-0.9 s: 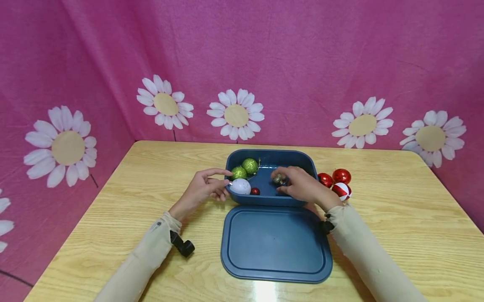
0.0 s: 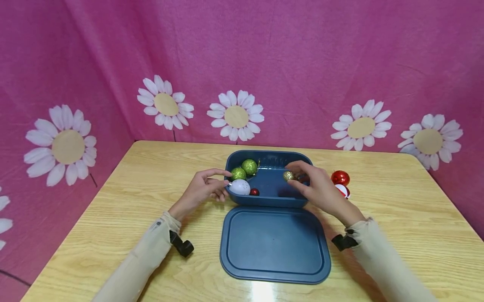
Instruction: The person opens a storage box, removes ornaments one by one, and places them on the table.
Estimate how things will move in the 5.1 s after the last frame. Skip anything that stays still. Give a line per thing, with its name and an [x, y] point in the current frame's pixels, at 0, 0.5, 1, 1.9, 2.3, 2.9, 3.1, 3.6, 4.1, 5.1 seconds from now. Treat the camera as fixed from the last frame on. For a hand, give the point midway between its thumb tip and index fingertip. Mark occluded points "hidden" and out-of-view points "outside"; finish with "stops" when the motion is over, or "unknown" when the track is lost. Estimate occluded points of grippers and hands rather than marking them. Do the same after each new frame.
small gold glitter ornament: [289, 176] [311, 177] [327, 185] [318, 198] stops
small gold glitter ornament: hidden [295, 172] [295, 172] [295, 172] [295, 172] [295, 172] [295, 172] [295, 172] [295, 172] [291, 182]
right hand: [287, 175] [310, 177] [325, 185] [324, 196] [325, 193] [327, 187] [326, 184] [310, 173] [293, 168] [288, 181]

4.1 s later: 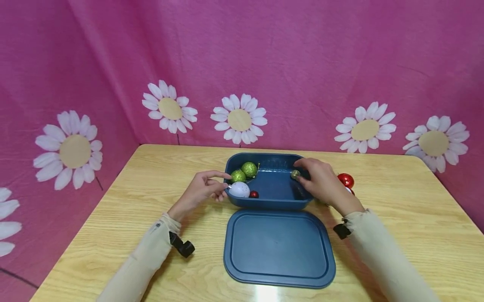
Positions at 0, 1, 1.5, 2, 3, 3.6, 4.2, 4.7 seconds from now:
small gold glitter ornament: [295, 174] [295, 185] [294, 187] [302, 173] [342, 179] [337, 188] stops
right hand: [297, 170] [292, 184] [291, 183] [297, 171] [339, 175] [341, 180] [341, 180] [337, 176]

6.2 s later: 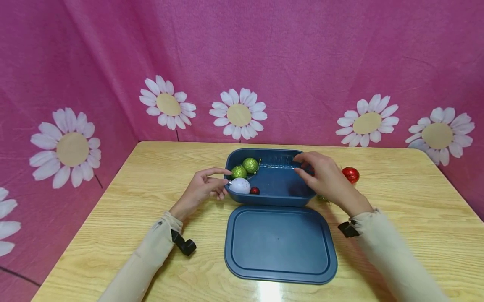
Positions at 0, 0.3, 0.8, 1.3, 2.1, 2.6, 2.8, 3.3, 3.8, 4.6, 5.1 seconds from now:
small red ornament: [255, 191] [255, 191] [255, 191] [255, 191] [256, 187] [259, 177] [262, 175] [276, 176] [299, 176] [347, 175] [357, 183]
right hand: [295, 166] [283, 168] [266, 175] [256, 185] [255, 185] [259, 177] [261, 174] [275, 176] [298, 176] [346, 172] [353, 183]

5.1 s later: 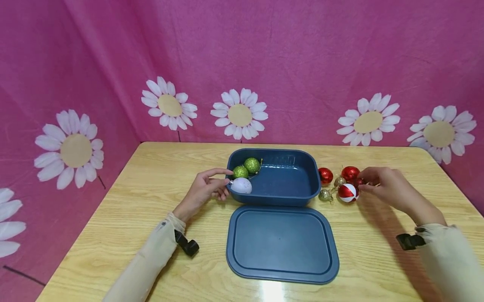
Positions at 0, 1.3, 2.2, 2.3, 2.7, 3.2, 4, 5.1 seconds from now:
white speckled ornament: [241, 186] [241, 186] [241, 186] [241, 186] [241, 186] [241, 186] [244, 186] [249, 180]
right hand: [355, 182] [352, 178] [304, 181] [298, 179] [275, 177] [251, 179] [248, 182] [252, 175]

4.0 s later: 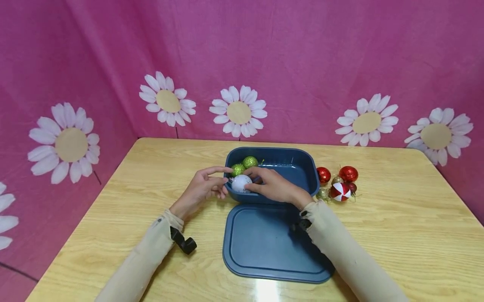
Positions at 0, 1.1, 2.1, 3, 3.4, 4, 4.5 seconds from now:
white speckled ornament: [242, 184] [247, 178] [287, 172] [285, 183] [282, 179] [286, 175] [305, 172]
right hand: [246, 180] [250, 173] [289, 171] [310, 175] [280, 176] [282, 173] [302, 172]

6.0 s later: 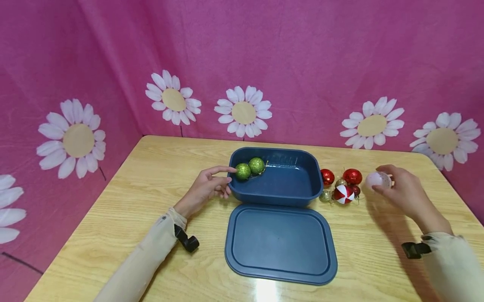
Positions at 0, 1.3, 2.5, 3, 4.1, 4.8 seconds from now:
white speckled ornament: [378, 182] [382, 206] stops
green glitter ornament: [256, 165] [256, 165] [256, 165] [256, 165] [263, 173] [261, 165]
right hand: [371, 177] [372, 171] [289, 164] [263, 164] [258, 173] [256, 164]

